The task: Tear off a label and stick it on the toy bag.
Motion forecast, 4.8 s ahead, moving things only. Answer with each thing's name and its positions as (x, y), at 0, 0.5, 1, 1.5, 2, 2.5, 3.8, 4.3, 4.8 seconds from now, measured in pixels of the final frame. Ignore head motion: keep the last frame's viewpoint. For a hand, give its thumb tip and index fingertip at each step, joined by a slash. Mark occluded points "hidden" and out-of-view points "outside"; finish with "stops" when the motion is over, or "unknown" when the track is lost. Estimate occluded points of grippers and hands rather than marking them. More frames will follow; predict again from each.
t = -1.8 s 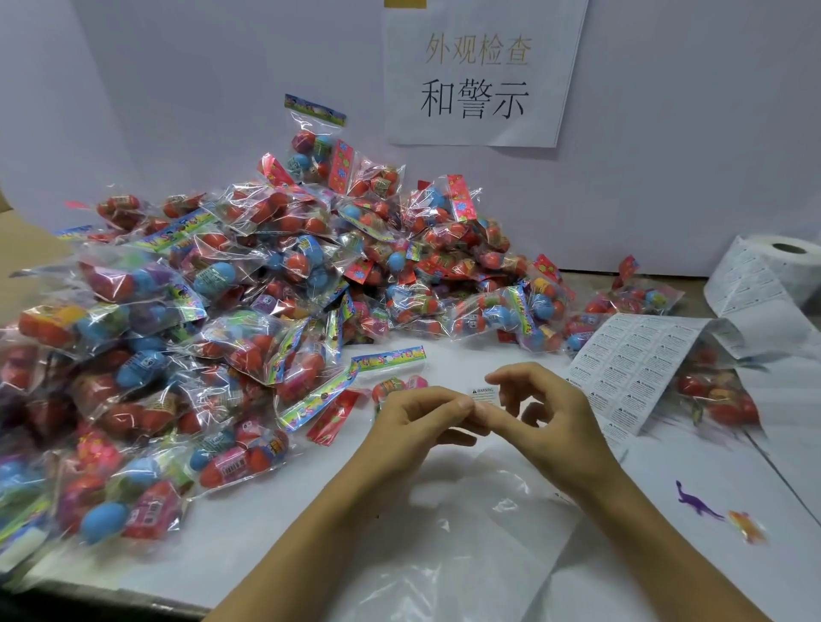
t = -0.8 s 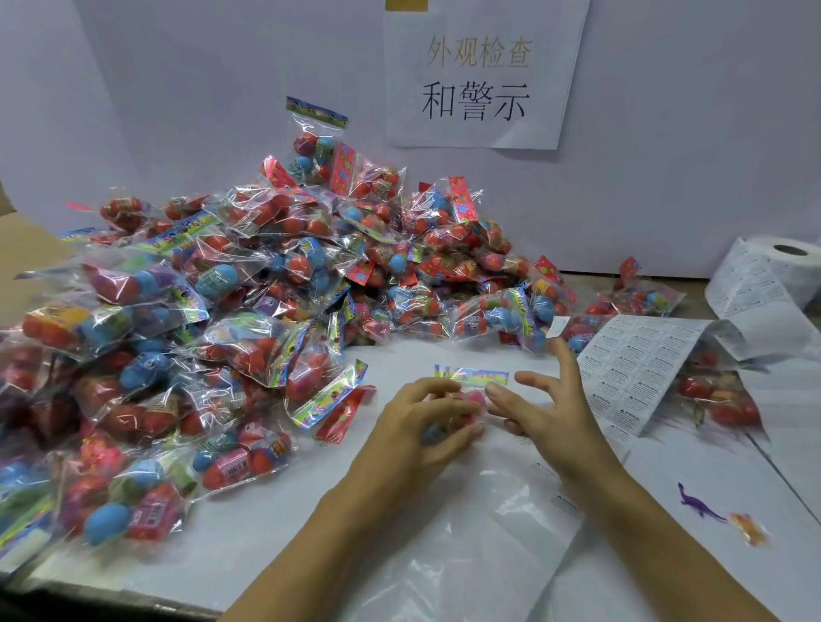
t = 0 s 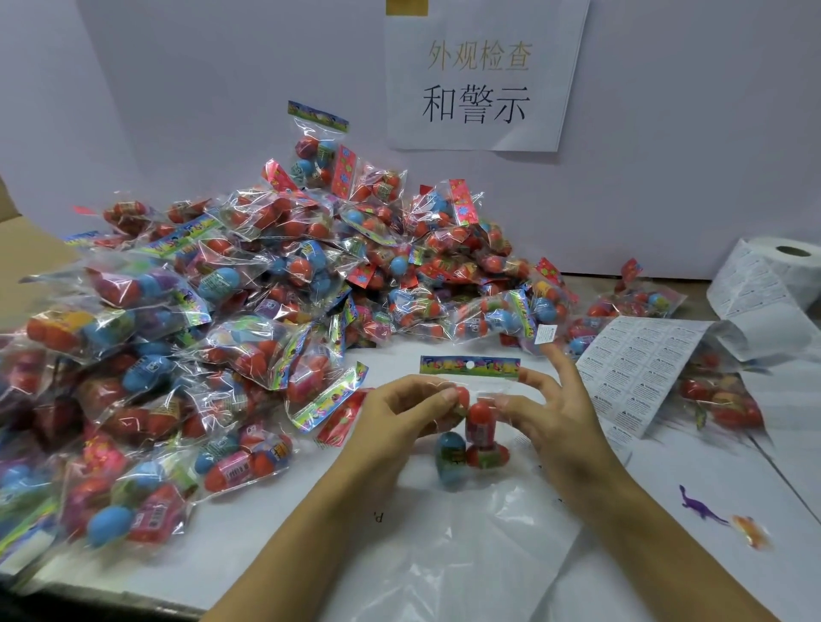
clear bag of red and blue toy eggs: (468, 425) (463, 422) (474, 399) (437, 366) (443, 373) stops
small white label: (545, 333) (542, 327) (567, 324) (482, 391) (464, 404) stops
left hand: (460, 394)/(460, 395) (450, 383)/(453, 383) (481, 432)/(471, 390) (443, 390)/(438, 367) (443, 398)/(444, 374) (445, 399)/(445, 376) (461, 400)/(441, 365) stops
right hand: (484, 396)/(536, 332) (477, 403)/(529, 330) (501, 380)/(548, 328) (487, 390)/(486, 401) (474, 403)/(475, 408) (472, 403)/(473, 409) (480, 393)/(482, 396) (480, 392)/(486, 400) (482, 389)/(499, 395)

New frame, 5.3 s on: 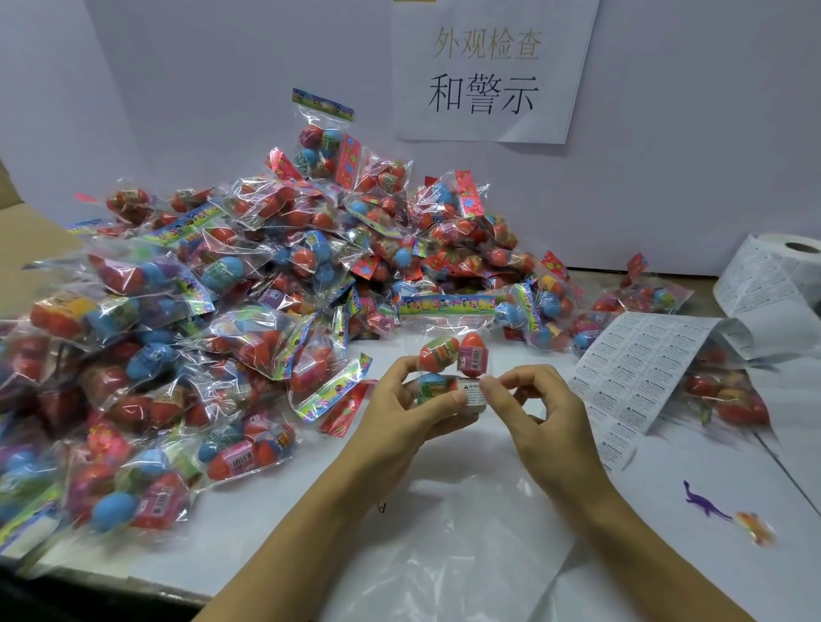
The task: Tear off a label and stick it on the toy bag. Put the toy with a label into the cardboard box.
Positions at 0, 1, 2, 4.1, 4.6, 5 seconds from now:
clear bag of mostly red toy eggs: (316, 372) (316, 372) (316, 372) (316, 372) (316, 372) (357, 381)
left hand: (470, 391)/(453, 360) (470, 392)/(455, 361) (455, 388)/(452, 366) (501, 437)/(494, 425) (419, 377)/(411, 368) (364, 376)/(361, 364)
right hand: (488, 383)/(494, 386) (481, 388)/(489, 397) (481, 385)/(486, 393) (531, 423)/(529, 422) (473, 397)/(468, 407) (469, 399)/(465, 408)

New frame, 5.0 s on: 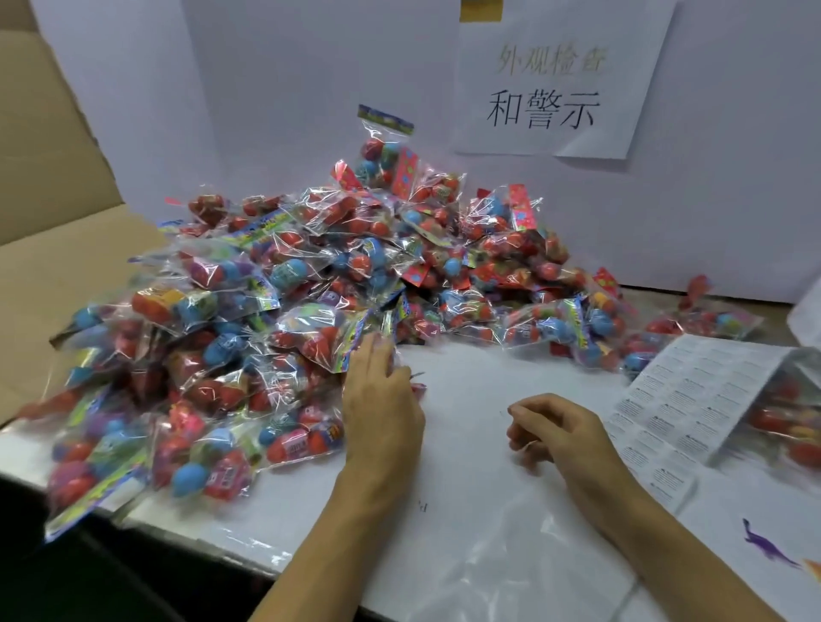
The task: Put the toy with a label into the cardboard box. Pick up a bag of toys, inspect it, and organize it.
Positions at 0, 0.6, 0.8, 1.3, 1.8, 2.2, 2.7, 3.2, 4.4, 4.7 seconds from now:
clear bag of mostly red toy eggs: (407, 386) (482, 406) (480, 385) (490, 406) (501, 420) (515, 387) (520, 394) (510, 409) (506, 417) (501, 415)
left hand: (410, 379)/(407, 367) (446, 355)/(454, 346) (417, 337)/(449, 349) (476, 390)/(493, 389) (504, 394)/(494, 394) (513, 438)/(509, 395) (517, 417)/(511, 395) (513, 405)/(506, 388) (485, 381)/(501, 395) (478, 370)/(497, 388)
right hand: (513, 410)/(508, 418) (523, 397)/(511, 383) (513, 406)/(519, 402) (515, 397)/(503, 396) (503, 406)/(498, 414) (522, 400)/(511, 403) (534, 390)/(507, 403) (525, 401)/(505, 411) (535, 391)/(521, 412) (534, 391)/(528, 402)

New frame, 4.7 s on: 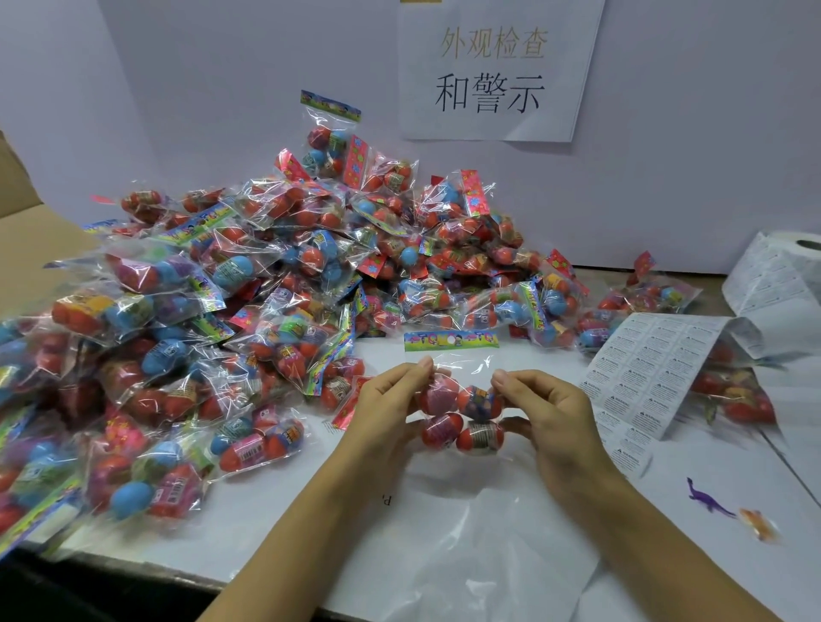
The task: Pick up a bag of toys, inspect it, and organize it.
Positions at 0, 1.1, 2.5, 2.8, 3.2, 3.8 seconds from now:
clear bag of mostly red toy eggs: (457, 401) (464, 380) (455, 399) (444, 396) (468, 376) (463, 380)
left hand: (436, 358)/(455, 374) (425, 347)/(453, 362) (455, 381)/(445, 382) (442, 377)/(435, 381) (429, 360)/(440, 373) (443, 377)/(423, 359)
right hand: (492, 374)/(486, 386) (455, 411)/(470, 367) (485, 379)/(471, 376) (482, 383)/(495, 368) (458, 405)/(463, 383) (473, 394)/(462, 376)

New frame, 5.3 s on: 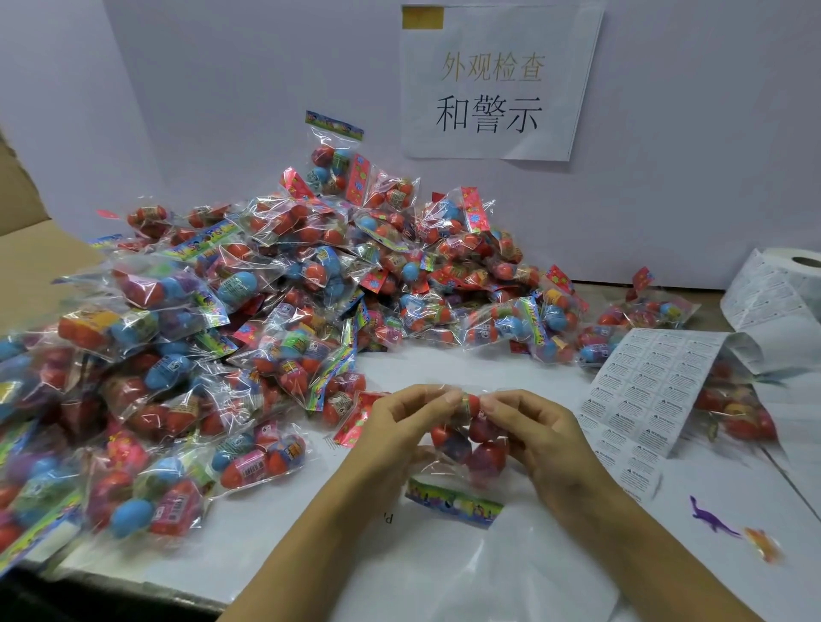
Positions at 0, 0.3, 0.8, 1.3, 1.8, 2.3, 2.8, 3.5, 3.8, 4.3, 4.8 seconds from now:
clear bag of mostly red toy eggs: (466, 449) (461, 457) (458, 456) (443, 441) (480, 413) (464, 432) (459, 443) (460, 451) (462, 444) stops
left hand: (462, 394)/(468, 397) (460, 403)/(465, 413) (448, 380)/(460, 398) (423, 367)/(436, 378) (432, 379)/(438, 363) (438, 378)/(459, 393) (428, 364)/(460, 395) (455, 404)/(462, 400) (443, 390)/(460, 391) (435, 377)/(462, 391) (438, 378)/(457, 389)
right hand: (484, 407)/(471, 410) (479, 410)/(469, 415) (486, 400)/(472, 408) (482, 402)/(491, 390) (485, 405)/(465, 394) (494, 379)/(457, 399) (487, 391)/(468, 406) (484, 403)/(471, 397) (498, 394)/(480, 388) (491, 383)/(474, 395) (495, 384)/(469, 392)

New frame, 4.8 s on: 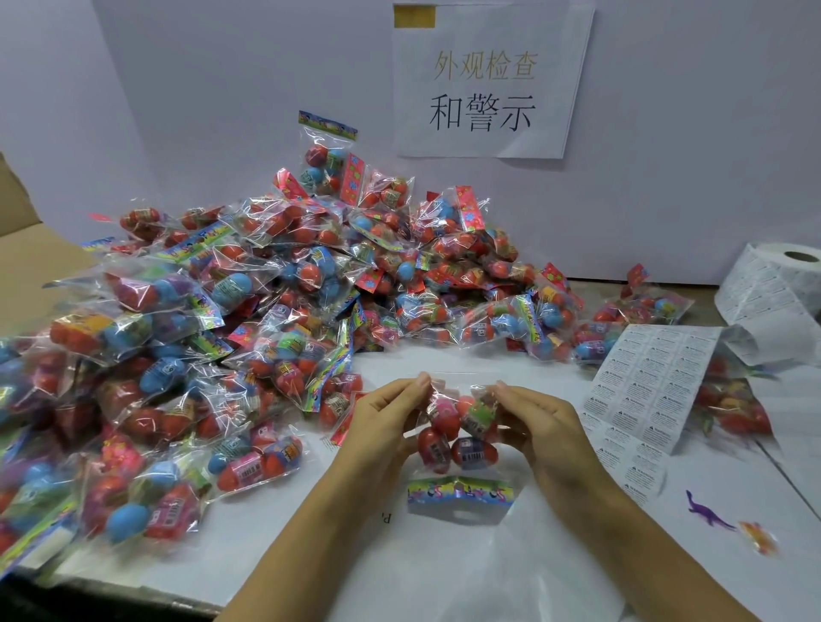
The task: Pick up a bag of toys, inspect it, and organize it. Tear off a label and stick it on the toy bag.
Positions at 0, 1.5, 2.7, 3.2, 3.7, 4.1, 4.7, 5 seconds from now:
clear bag of mostly red toy eggs: (459, 440) (473, 415) (430, 406) stops
long white strip of labels: (648, 385) (648, 385) (648, 385) (613, 378) (596, 373) (599, 373) (600, 373) (600, 367)
left hand: (434, 377)/(453, 388) (462, 403)/(457, 391) (534, 521)/(529, 478) (463, 456)/(465, 399) (485, 433)/(464, 394) (477, 469)/(473, 376) (469, 464)/(469, 385) (479, 463)/(473, 393)
right hand: (491, 382)/(465, 391) (486, 398)/(472, 398) (538, 358)/(505, 374) (520, 393)/(517, 376) (493, 444)/(502, 436) (502, 426)/(506, 444) (491, 435)/(501, 452) (522, 405)/(531, 427)

